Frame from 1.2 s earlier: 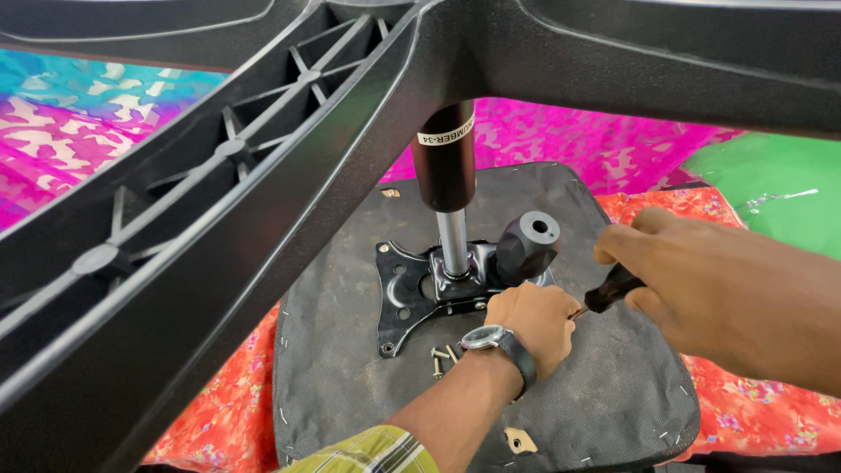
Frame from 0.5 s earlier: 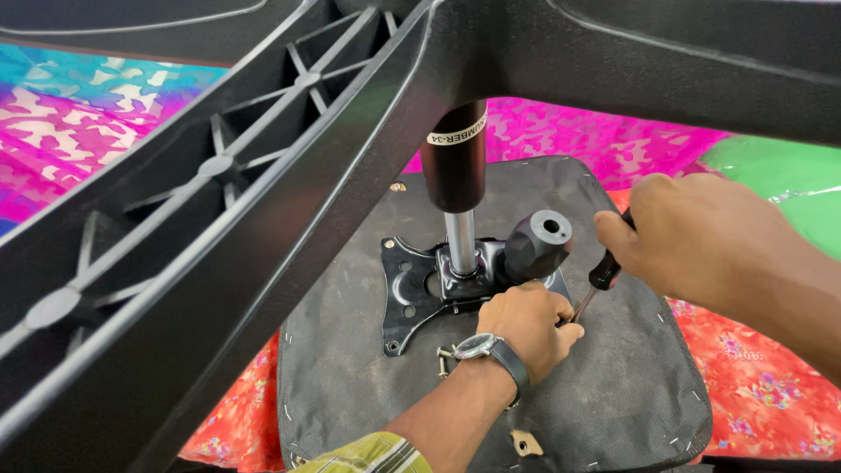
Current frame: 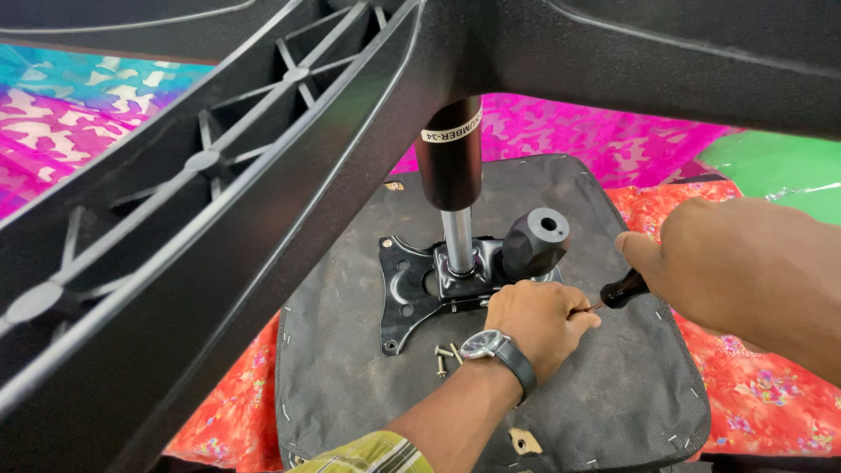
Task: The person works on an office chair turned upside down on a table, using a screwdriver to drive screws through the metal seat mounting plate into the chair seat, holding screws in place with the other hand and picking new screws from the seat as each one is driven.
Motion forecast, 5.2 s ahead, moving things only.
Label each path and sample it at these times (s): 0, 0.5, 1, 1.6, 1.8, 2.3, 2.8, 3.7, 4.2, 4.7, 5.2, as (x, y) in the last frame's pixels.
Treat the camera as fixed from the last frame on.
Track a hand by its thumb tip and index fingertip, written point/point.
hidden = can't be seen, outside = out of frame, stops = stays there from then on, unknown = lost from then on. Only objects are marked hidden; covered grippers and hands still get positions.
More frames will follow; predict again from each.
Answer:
black-handled screwdriver: (620, 290) (608, 268) (596, 274) (620, 274) (606, 264) (608, 268) (615, 265) (591, 265) (592, 263) (587, 261) (601, 256)
left hand: (598, 318)/(586, 319) (577, 314)/(579, 306) (597, 325)/(570, 309) (597, 305)/(595, 307) (588, 306)/(582, 304) (632, 293)/(588, 275) (610, 291)/(607, 271) (620, 294)/(574, 271) (607, 288)/(588, 262) (621, 295)/(567, 268) (614, 279)/(597, 248)
right hand: (662, 275)/(680, 268) (646, 263)/(621, 220) (605, 253)/(672, 268) (608, 236)/(622, 194) (641, 248)/(622, 212) (622, 246)/(703, 261) (636, 271)/(611, 213) (579, 233)/(682, 275) (624, 261)/(607, 226) (600, 259)/(593, 219) (597, 237)/(668, 225)

